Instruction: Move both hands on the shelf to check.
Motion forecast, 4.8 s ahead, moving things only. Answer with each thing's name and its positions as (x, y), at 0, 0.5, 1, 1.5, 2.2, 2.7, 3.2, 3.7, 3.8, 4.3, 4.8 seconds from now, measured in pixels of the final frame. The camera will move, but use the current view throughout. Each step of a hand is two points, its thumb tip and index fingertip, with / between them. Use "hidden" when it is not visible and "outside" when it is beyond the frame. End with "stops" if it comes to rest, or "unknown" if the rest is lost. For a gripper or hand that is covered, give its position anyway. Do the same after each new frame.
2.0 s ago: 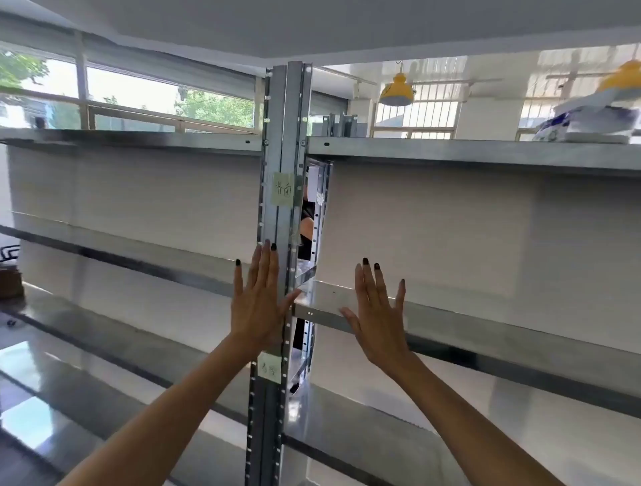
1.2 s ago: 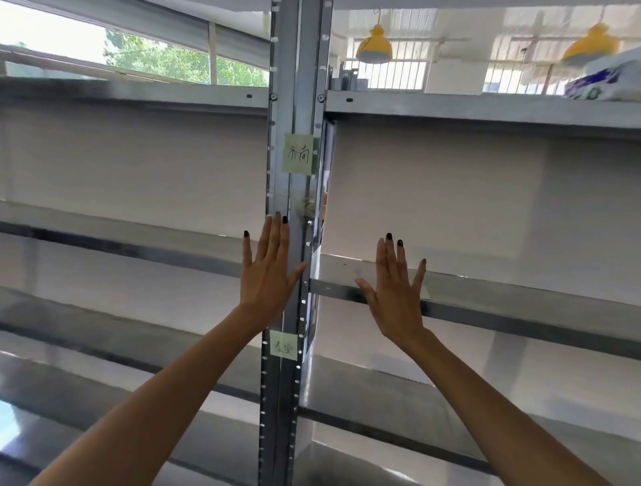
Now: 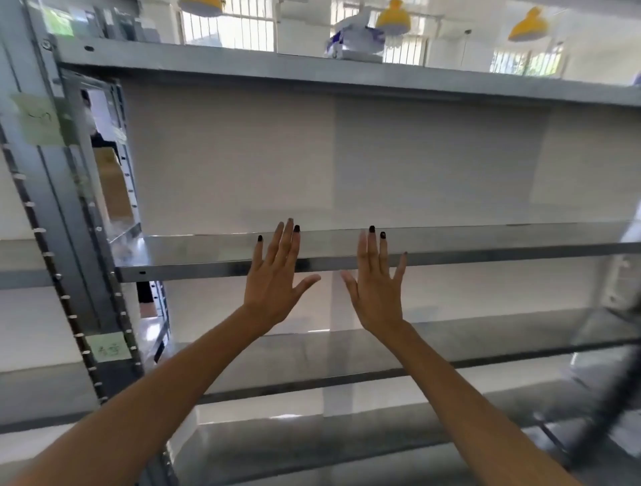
left hand: (320, 274)/(296, 227) (471, 283)/(458, 243) outside outside outside outside outside outside outside outside outside
right hand: (340, 267)/(363, 238) (504, 299)/(537, 267) outside outside outside outside outside outside outside outside outside

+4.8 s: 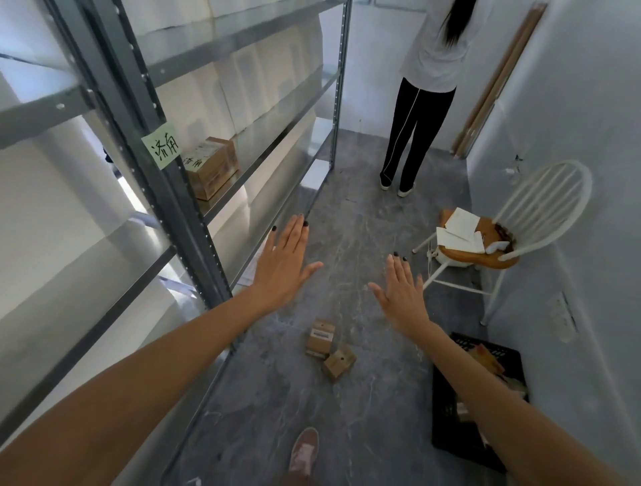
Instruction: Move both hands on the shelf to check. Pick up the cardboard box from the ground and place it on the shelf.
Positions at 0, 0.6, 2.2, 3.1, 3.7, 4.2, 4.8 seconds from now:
cardboard box with white tape and green note: (320, 339) (320, 339) (322, 339) (330, 225) (335, 141) (302, 155) (171, 168)
left hand: (321, 261)/(303, 222) (318, 249)/(305, 223) (315, 337)/(314, 335) (309, 220)/(312, 220) (308, 135)/(309, 136) (271, 158)/(282, 162) (123, 183)/(144, 174)
right hand: (370, 281)/(392, 256) (355, 268)/(372, 252) (329, 334)/(327, 335) (353, 210)/(343, 210) (353, 129)/(354, 121) (327, 139)/(320, 124) (199, 145)/(183, 125)

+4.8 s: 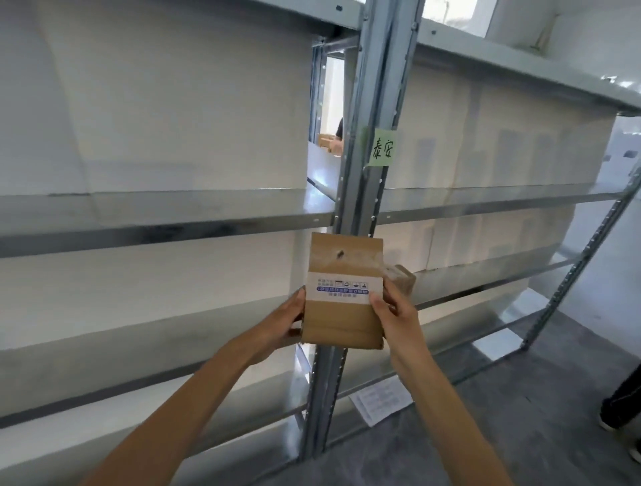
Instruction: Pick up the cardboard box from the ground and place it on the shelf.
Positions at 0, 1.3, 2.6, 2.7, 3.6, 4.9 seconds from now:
cardboard box with white tape and green note: (345, 291) outside outside outside outside outside
left hand: (309, 287)/(326, 286) outside outside outside outside outside
right hand: (371, 288)/(370, 269) outside outside outside outside outside

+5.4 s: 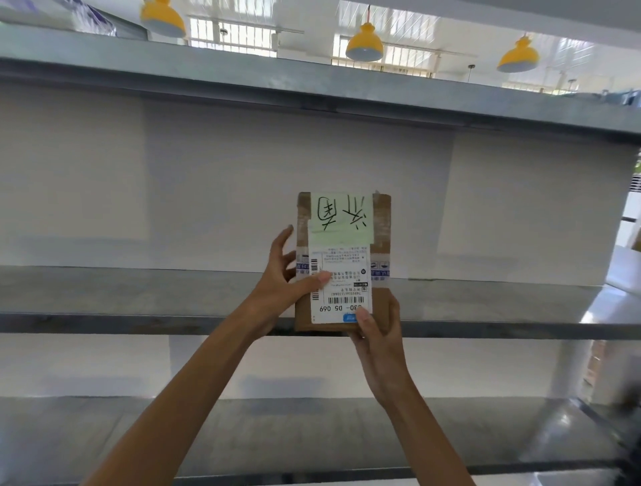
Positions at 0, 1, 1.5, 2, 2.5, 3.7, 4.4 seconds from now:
cardboard box with white tape and green note: (343, 263) (342, 258) (342, 255) (336, 263) (230, 266) outside outside
left hand: (333, 274)/(299, 229) (294, 289)/(294, 266) (299, 264)/(301, 258) (281, 247)/(302, 255) (186, 263)/(204, 257) outside outside
right hand: (350, 313)/(364, 285) (381, 282)/(381, 254) (393, 267)/(403, 236) (362, 272)/(365, 242) (255, 273)/(274, 233) outside outside

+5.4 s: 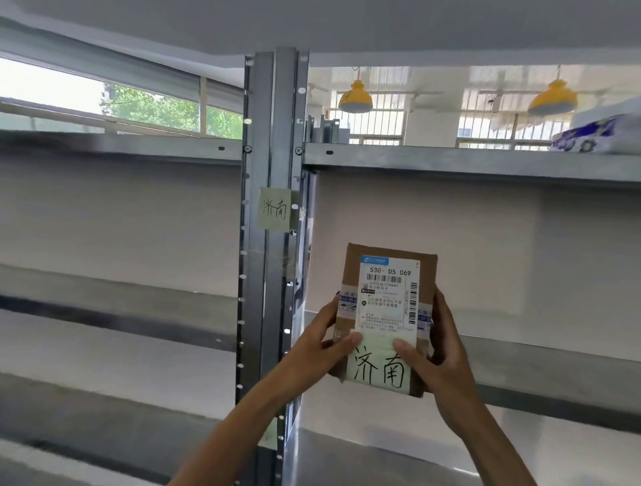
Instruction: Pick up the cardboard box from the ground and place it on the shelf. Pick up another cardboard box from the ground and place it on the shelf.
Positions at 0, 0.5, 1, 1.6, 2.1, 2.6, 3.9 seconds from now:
cardboard box with white tape and green note: (386, 319) (414, 389) (399, 386) (339, 324) (342, 318) (344, 316) hidden
left hand: (360, 334)/(358, 303) (379, 405)/(378, 370) (367, 399)/(351, 374) (318, 297)/(322, 303) (319, 294)/(325, 297) (323, 289)/(327, 277) outside
right hand: (394, 345)/(427, 288) (428, 432)/(461, 350) (415, 417)/(442, 358) (360, 306)/(361, 304) (360, 307)/(354, 299) (368, 290)/(379, 288) outside

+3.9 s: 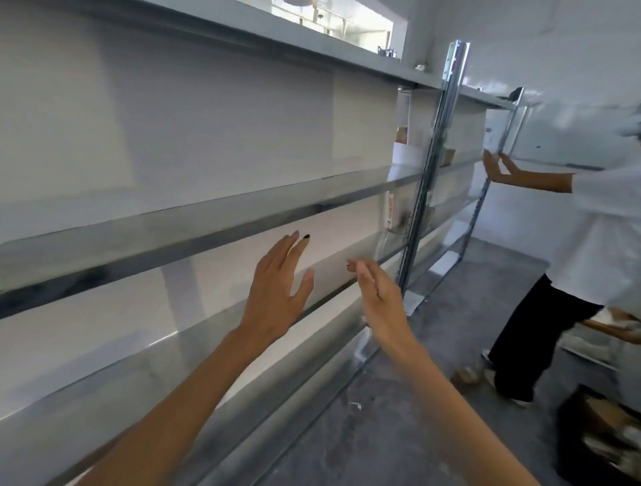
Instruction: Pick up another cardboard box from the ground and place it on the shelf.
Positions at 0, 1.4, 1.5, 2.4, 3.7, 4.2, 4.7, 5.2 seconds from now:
left hand: (316, 268)/(307, 238) (494, 272)/(491, 262) (500, 270)/(497, 261) (526, 250)/(521, 247) (518, 251)/(512, 249) (492, 285)/(487, 286) (467, 346)/(467, 344) (472, 365)/(471, 367)
right hand: (360, 264)/(346, 260) (541, 292)/(540, 289) (544, 289)/(555, 283) (552, 270)/(557, 270) (537, 279)/(536, 281) (511, 320)/(508, 325) (489, 371)/(485, 374) (481, 371)/(479, 372)

